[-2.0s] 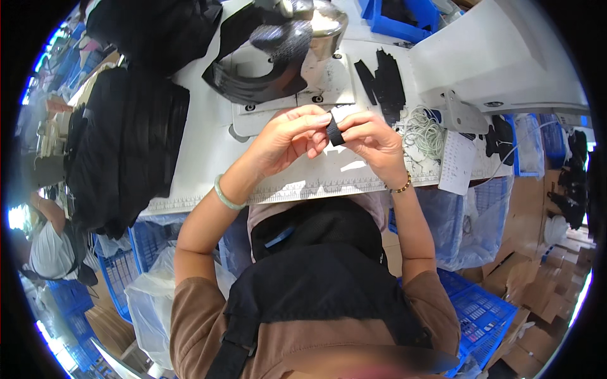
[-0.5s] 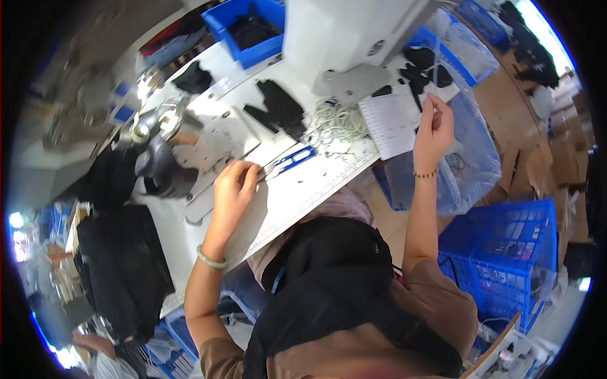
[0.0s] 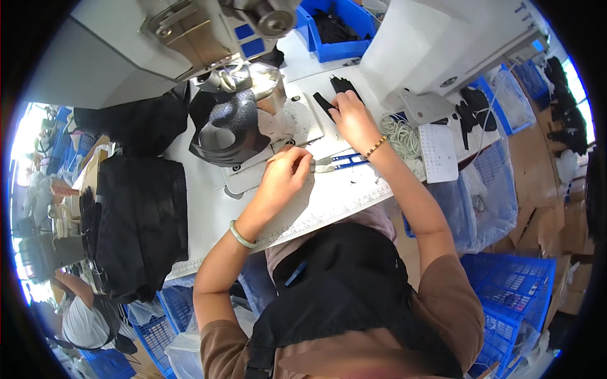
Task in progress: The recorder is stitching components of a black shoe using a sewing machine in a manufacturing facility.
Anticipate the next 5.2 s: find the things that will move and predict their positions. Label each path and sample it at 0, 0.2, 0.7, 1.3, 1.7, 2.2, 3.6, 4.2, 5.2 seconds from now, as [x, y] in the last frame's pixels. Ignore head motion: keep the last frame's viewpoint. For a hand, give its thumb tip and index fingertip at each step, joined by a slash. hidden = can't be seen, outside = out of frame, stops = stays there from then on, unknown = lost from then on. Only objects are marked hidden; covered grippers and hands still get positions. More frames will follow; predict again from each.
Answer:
short black webbing strip: hidden [326, 91] [319, 162] [303, 157] [285, 157] [298, 161] [235, 111] [242, 102] [246, 98]
black shoe upper: [228, 128] [228, 128] [228, 128] [228, 128] [228, 128] [228, 128] [239, 130] [242, 130] [245, 134]
left hand: [308, 158]/[307, 155] [310, 157]/[312, 148] [305, 153]/[307, 138] [299, 158]/[298, 148] [275, 158]/[281, 156] [282, 162]/[284, 165] [219, 106]/[223, 116] [231, 101]/[233, 115] [225, 93]/[234, 98]
right hand: [332, 110]/[336, 105] [336, 103]/[340, 97] [324, 158]/[322, 152] [308, 153]/[307, 142] [296, 167]/[294, 144] [309, 175]/[306, 157] [264, 134]/[252, 108] [262, 134]/[252, 105] [258, 122]/[261, 93]

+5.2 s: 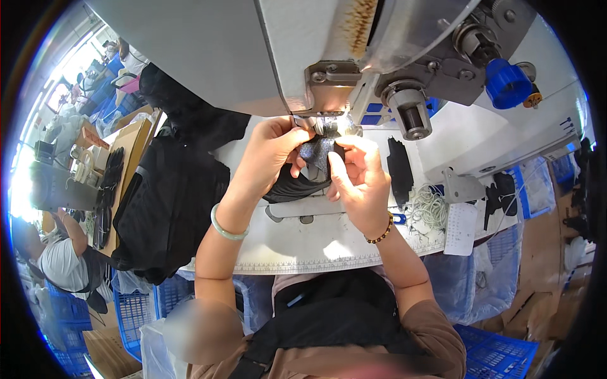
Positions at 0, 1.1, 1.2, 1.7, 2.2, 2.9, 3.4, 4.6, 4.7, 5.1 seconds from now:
short black webbing strip: [323, 139] hidden hidden hidden hidden hidden hidden [261, 236] [261, 237] hidden
black shoe upper: [308, 169] [289, 165] [288, 173] [297, 167] [297, 167] [297, 167] [270, 194] [242, 219] [242, 220] [238, 250]
left hand: [306, 128]/[312, 134] [278, 113]/[281, 115] [288, 120]/[291, 120] [270, 283]/[265, 280] [138, 242]/[134, 242] [261, 206]/[245, 196] [260, 211]/[259, 206] [254, 235]/[259, 227] [256, 234]/[259, 225] [223, 260]/[260, 245]
right hand: [328, 165]/[338, 140] [485, 224]/[488, 226] [486, 227]/[488, 230] [311, 285]/[312, 271] [311, 243]/[310, 239] [360, 202]/[362, 196] [349, 210]/[345, 193] [289, 253]/[261, 255] [290, 255]/[262, 256] [286, 282]/[275, 278]

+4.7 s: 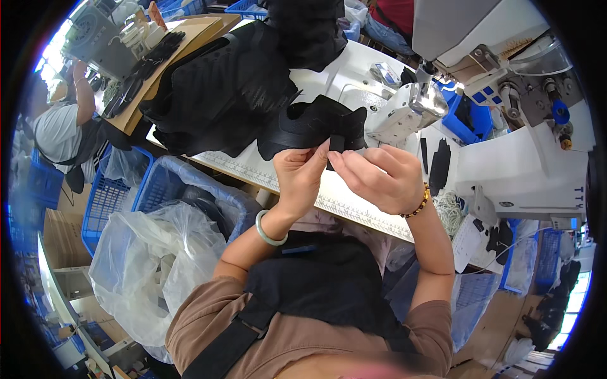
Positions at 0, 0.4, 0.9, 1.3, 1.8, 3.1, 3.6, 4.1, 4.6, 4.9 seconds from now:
black shoe upper: [311, 128] [294, 152] [112, 20] [167, 24] [229, 52] [216, 41] hidden hidden hidden hidden
black shoe upper: [223, 85] [223, 85] [223, 85] [223, 85] [223, 85] [223, 85] [217, 78] [226, 81] [164, 63] [115, 53]
left hand: [327, 142]/[333, 136] [286, 149]/[327, 153] [80, 41]/[79, 23] [155, 16]/[155, 5] [199, 55]/[196, 54] [203, 69]/[197, 54] [171, 45]/[166, 34] [184, 51]/[181, 42] [146, 42]/[137, 46] [97, 98]/[83, 83]
right hand: [354, 174]/[339, 157] [343, 196]/[342, 184] [317, 173]/[317, 152] [347, 192]/[355, 173] [345, 196]/[346, 183] [333, 195]/[332, 188] [334, 194]/[334, 180] [332, 193]/[331, 183] [332, 194]/[330, 185] [318, 203]/[334, 158]

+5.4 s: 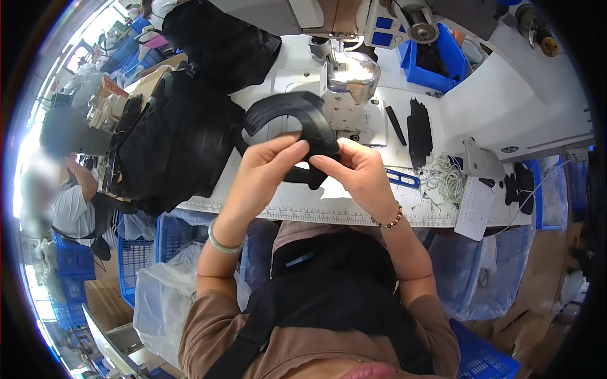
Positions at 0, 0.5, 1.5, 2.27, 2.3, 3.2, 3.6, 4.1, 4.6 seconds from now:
short black webbing strip: [396, 125] [396, 125] [388, 123] [358, 167] [357, 163] [355, 163] [346, 147] [349, 142] [302, 83]
black shoe upper: [287, 128] [320, 103] [315, 92] stops
left hand: [287, 133]/[310, 139] [318, 60]/[326, 69] [342, 159]/[343, 145] [342, 154]/[346, 138] [342, 157]/[350, 141] [349, 161]/[352, 152] [336, 146]/[340, 142] [333, 138]/[335, 140] [293, 88]/[294, 89]
right hand: [318, 161]/[317, 159] [342, 100]/[337, 105] [391, 135]/[398, 131] [366, 171]/[364, 167] [366, 170]/[364, 167] [363, 161]/[369, 154] [354, 156]/[362, 138] [357, 157]/[357, 131] [361, 106]/[372, 109]

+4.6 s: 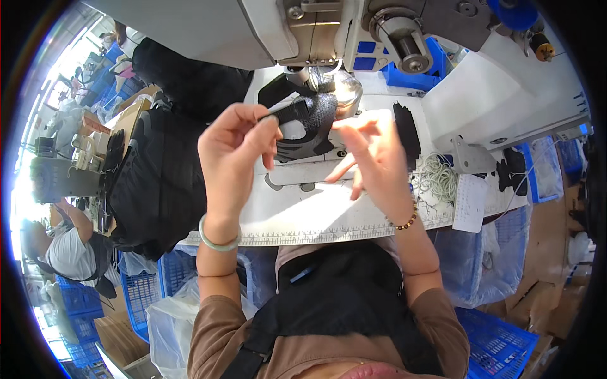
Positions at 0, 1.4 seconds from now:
short black webbing strip: [283, 114] [315, 98]
left hand: [273, 121]/[274, 120] [301, 98]/[298, 106]
right hand: [345, 130]/[356, 127] [328, 118]/[333, 96]

